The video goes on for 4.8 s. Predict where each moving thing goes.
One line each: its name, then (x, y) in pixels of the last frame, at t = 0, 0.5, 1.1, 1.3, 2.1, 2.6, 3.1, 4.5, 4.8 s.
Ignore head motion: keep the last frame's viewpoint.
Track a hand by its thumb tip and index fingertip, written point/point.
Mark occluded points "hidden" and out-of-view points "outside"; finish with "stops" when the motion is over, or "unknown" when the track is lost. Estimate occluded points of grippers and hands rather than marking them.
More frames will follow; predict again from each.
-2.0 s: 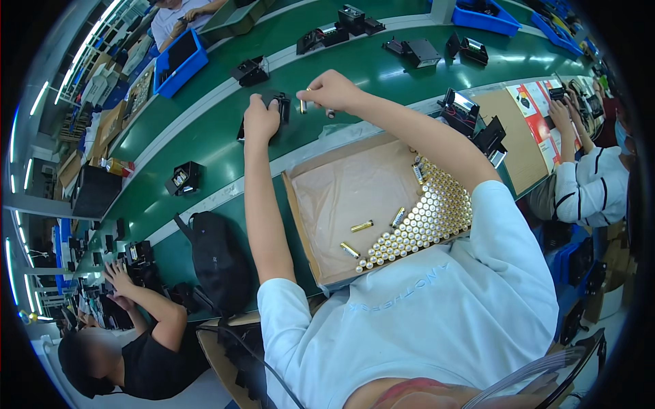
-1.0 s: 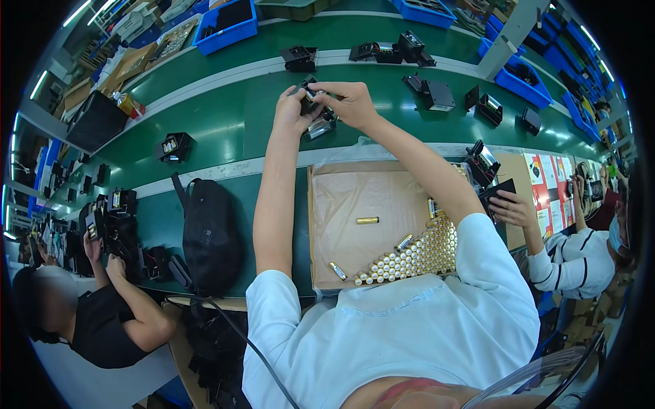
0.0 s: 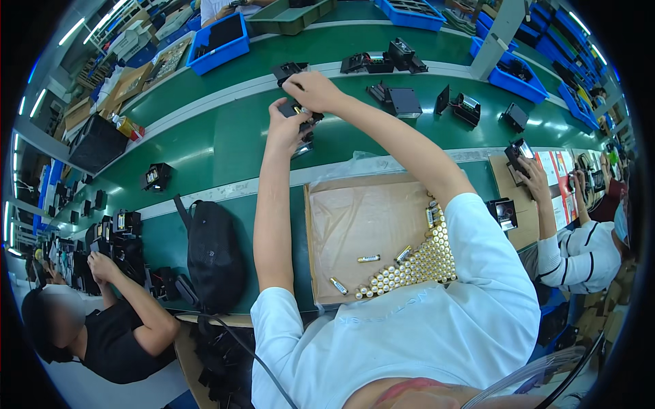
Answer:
black plastic device with battery compartment: (301, 121) (282, 129) (184, 182) stops
black plastic device with battery compartment: (399, 100) (399, 100) (325, 125) (324, 153) (326, 135) (303, 139) (273, 139) (190, 173) (190, 173)
black plastic device with battery compartment: (462, 106) (462, 106) (462, 106) (462, 106) (462, 106) (462, 106) (462, 106) (462, 106) (332, 125)
handful of gold AA batteries: (299, 110) (276, 116) (176, 172) stops
handful of gold AA batteries: hidden hidden hidden hidden (363, 225) (312, 126) (279, 128) hidden hidden
left hand: (311, 114)/(289, 100) (274, 119)/(259, 107) (302, 104)/(291, 93) (294, 113)/(288, 94) (311, 112)/(303, 95) (296, 100)/(301, 102) (284, 108)/(271, 104) (290, 112)/(307, 99) (285, 105)/(288, 97)
right hand: (289, 91)/(291, 89) (300, 99)/(315, 92) (307, 110)/(300, 80) (339, 134)/(331, 110) (355, 223)/(360, 218) (301, 113)/(312, 109) (296, 120)/(297, 112) (396, 254)/(405, 232) (383, 261)/(395, 241)

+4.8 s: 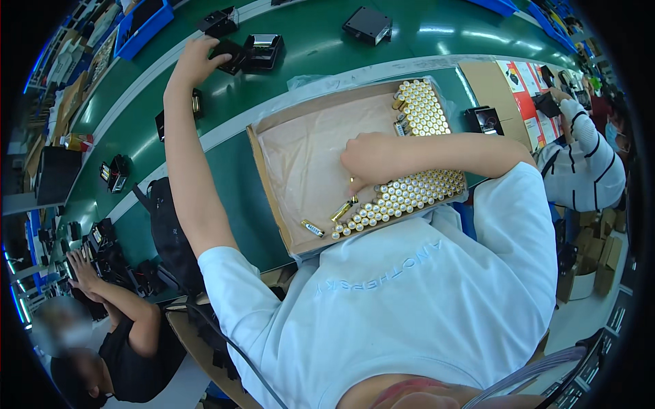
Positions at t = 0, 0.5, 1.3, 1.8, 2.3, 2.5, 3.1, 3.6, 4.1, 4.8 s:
black plastic device with battery compartment: (253, 53) (238, 58) (234, 66) (222, 71) (222, 81) (117, 163) stops
black plastic device with battery compartment: (367, 26) (367, 26) (367, 26) (367, 26) (367, 26) (268, 50) (272, 55) (268, 68) (260, 69) (265, 61)
handful of gold AA batteries: (353, 181) (295, 125) (231, 56) (225, 60) (136, 134) (111, 164) stops
handful of gold AA batteries: hidden hidden hidden hidden hidden hidden hidden hidden (353, 186) (277, 55)
left hand: (215, 55)/(217, 46) (235, 56)/(223, 44) (231, 50)/(217, 51) (232, 62)/(210, 51) (214, 76)/(192, 66) (248, 72)/(230, 46) (262, 75)/(256, 50) (265, 56)/(253, 30) (247, 50)/(246, 42) (265, 57)/(265, 48)
right hand: (357, 192)/(366, 167) (292, 131)/(309, 130) (240, 48)/(238, 40) (213, 38)/(222, 33) (256, 31)/(253, 26) (307, 45)/(301, 42) (286, 43)/(288, 46) (276, 41)/(273, 43) (366, 196)/(368, 180) (275, 53)/(296, 62)

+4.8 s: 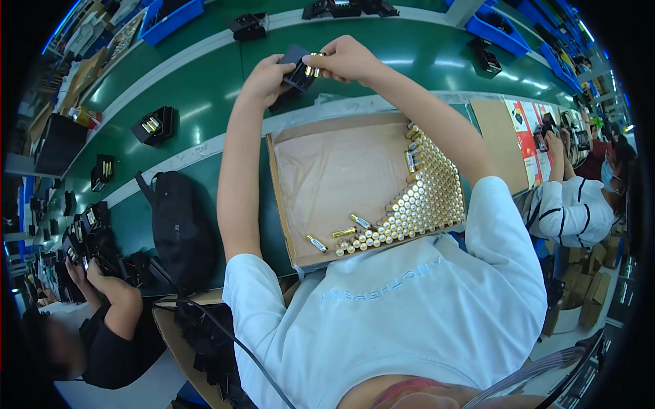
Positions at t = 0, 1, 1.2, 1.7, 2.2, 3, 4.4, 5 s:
black plastic device with battery compartment: (297, 72) (285, 70) (291, 69) (273, 72) (249, 81) (98, 184) stops
black plastic device with battery compartment: (486, 58) (486, 58) (486, 58) (486, 58) (486, 58) (486, 58) (383, 40) (311, 60)
handful of gold AA batteries: (313, 69) (289, 68) (292, 60) (275, 69) (237, 85) (174, 122) stops
left hand: (292, 68)/(293, 58) (280, 44)/(282, 45) (285, 43)/(284, 40) (284, 57)/(268, 45) (284, 65)/(272, 54) (134, 227)/(127, 234) (151, 140)/(140, 149) (296, 52)/(287, 55)
right hand: (306, 66)/(324, 78) (290, 63)/(313, 68) (295, 41)/(313, 44) (347, 205)/(347, 195) (285, 66)/(297, 66) (341, 128)/(338, 129) (365, 40)/(367, 21) (318, 64)/(305, 48)

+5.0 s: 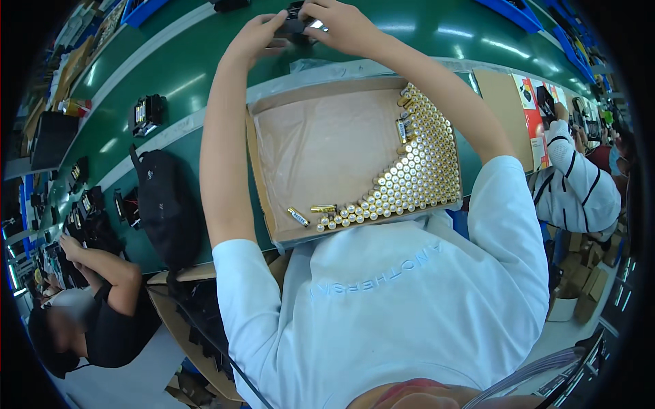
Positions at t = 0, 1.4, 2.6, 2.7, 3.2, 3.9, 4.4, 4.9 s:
black plastic device with battery compartment: (297, 26) (253, 33) (250, 47) (249, 47) (250, 47) (246, 48) (254, 43) (235, 68)
handful of gold AA batteries: hidden (241, 75) (254, 33) (249, 32) (238, 46) (252, 43) (262, 38) (239, 59)
left hand: (285, 18)/(278, 21) (258, 22)/(241, 24) (256, 25)/(242, 20) (253, 25)/(239, 21) (260, 26)/(238, 20) (255, 32)/(235, 23) (257, 33)/(242, 21) (228, 50)/(211, 42)
right hand: (310, 29)/(296, 14) (263, 70)/(258, 59) (272, 37)/(268, 26) (273, 34)/(272, 21) (267, 42)/(273, 33) (318, 203)/(312, 203) (261, 21)/(267, 20) (343, 69)/(338, 63)

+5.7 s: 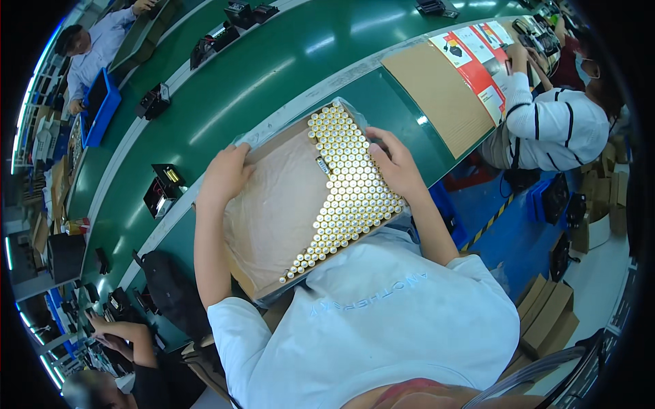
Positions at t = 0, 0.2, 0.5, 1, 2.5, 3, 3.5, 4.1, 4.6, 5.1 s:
handful of gold AA batteries: hidden hidden hidden hidden hidden hidden hidden hidden (298, 263) (283, 257)
left hand: (247, 170)/(244, 157) (246, 168)/(243, 161) (245, 166)/(245, 157) (242, 170)/(240, 165) (293, 177)/(289, 172) (272, 244)/(270, 238) (269, 235)/(271, 235) (268, 228)/(271, 232) (266, 226)/(268, 230) (261, 221)/(265, 224)
right hand: (375, 148)/(367, 136) (376, 148)/(368, 138) (377, 150)/(369, 138) (373, 159)/(366, 145) (331, 158)/(319, 150) (310, 230)/(301, 228) (315, 253)/(314, 243) (303, 262)/(302, 247) (306, 263)/(307, 251) (293, 258)/(293, 248)

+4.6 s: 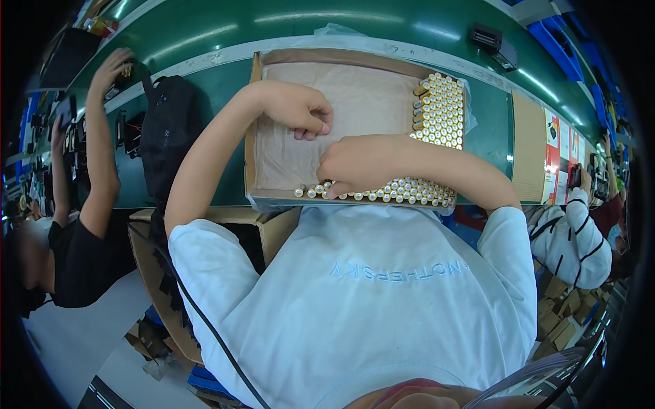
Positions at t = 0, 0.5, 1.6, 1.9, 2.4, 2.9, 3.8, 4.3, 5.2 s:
black plastic device with battery compartment: (493, 45) (493, 45) (447, 35) (466, 24) (472, 28) (471, 35) (458, 30) (444, 21) (424, 14)
handful of gold AA batteries: (325, 186) (322, 171) (456, 21) (468, 23) (502, 28) (492, 32) (461, 26) (452, 15) (418, 8)
left hand: (320, 128)/(318, 134) (321, 120)/(320, 126) (431, 29)/(436, 23) (461, 12)/(462, 6) (480, 5)/(472, 0) (477, 23)/(468, 12) (463, 14)/(454, 9) (441, 2)/outside outside
right hand: (336, 192)/(342, 180) (332, 178)/(337, 168) (465, 13)/(468, 31) (476, 12)/(478, 26) (486, 17)/(493, 27) (497, 29)/(501, 30) (473, 25)/(478, 23) (451, 18)/(451, 14) (442, 14)/(438, 12)

